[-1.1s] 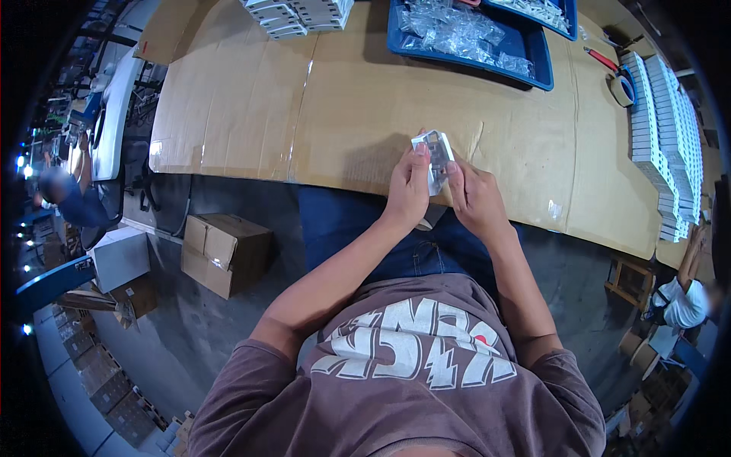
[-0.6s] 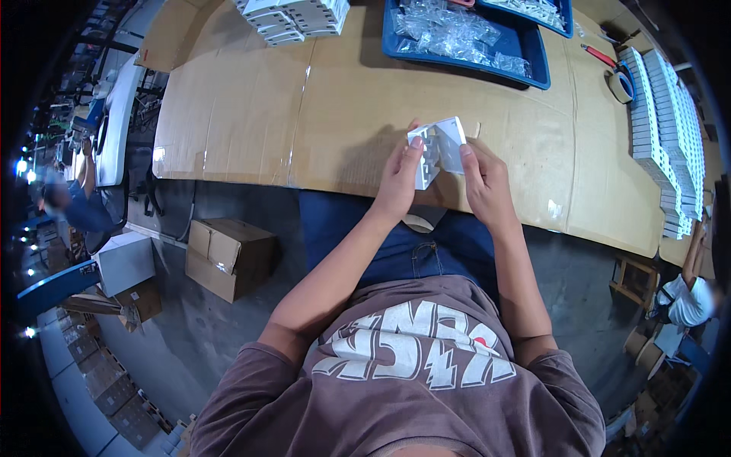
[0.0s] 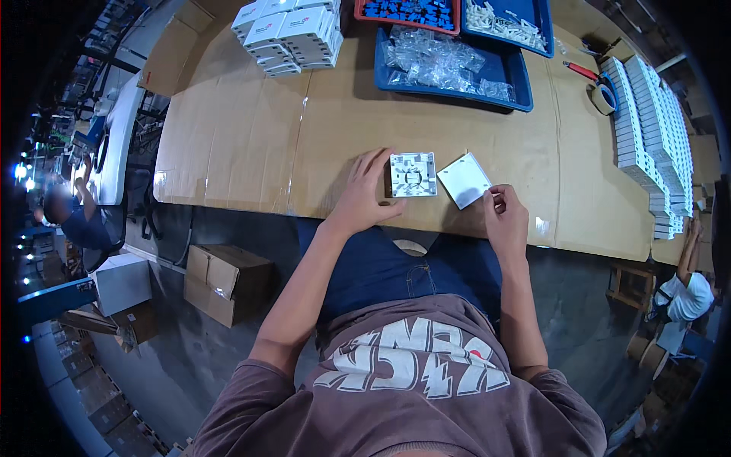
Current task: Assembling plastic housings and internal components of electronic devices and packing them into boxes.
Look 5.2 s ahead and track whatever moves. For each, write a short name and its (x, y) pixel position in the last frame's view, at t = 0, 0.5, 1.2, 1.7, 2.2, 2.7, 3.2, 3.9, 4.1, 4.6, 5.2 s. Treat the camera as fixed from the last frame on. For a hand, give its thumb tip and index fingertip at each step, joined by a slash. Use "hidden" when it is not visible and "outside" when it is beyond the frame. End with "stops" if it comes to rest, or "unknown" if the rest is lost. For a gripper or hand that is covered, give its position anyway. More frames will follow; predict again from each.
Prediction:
small clear plastic bag: hidden hidden hidden (484, 67) (497, 68) (461, 111) (444, 153) (427, 156) (437, 149) (425, 160) (423, 179)
left hand: (401, 201)/(390, 150) (403, 196)/(392, 153) (408, 193)/(395, 152) (405, 196)/(393, 152) (405, 192)/(389, 150) (425, 158)/(423, 146) (439, 168)/(438, 163) (433, 174)/(426, 168) (431, 165)/(429, 167) (413, 155)/(420, 154) (432, 201)/(436, 161)
right hand: (486, 200)/(490, 195) (478, 204)/(482, 186) (481, 61)/(487, 59) (490, 64)/(496, 64) (509, 65)/(511, 64) (472, 121)/(475, 122) (444, 170)/(449, 170) (445, 162)/(452, 156) (451, 160)/(452, 149) (436, 164)/(434, 167) (436, 180)/(437, 187)

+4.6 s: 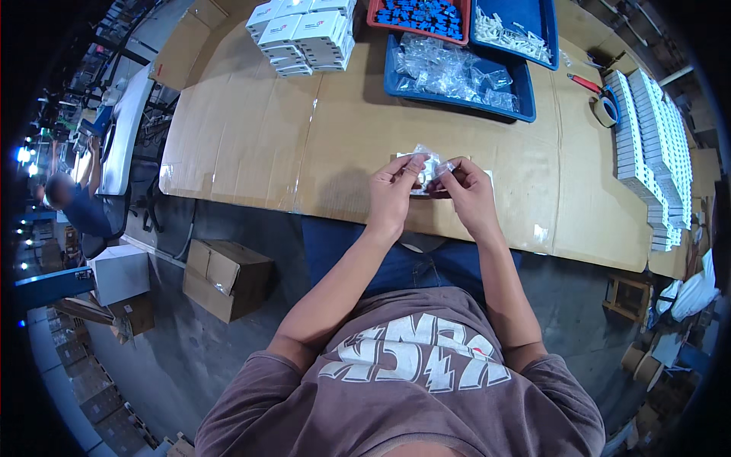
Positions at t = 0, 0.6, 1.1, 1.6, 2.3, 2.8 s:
small clear plastic bag: (429, 165) (427, 184) (420, 187) (426, 215) (426, 218) (428, 207)
left hand: (419, 159)/(425, 159) (435, 205)/(441, 166) (435, 198)/(433, 176) (429, 187)/(443, 201) stops
right hand: (440, 169)/(438, 172) (440, 185)/(441, 191) (443, 183)/(439, 187) (441, 177)/(422, 182) (438, 190)/(414, 191) (443, 189)/(427, 203)

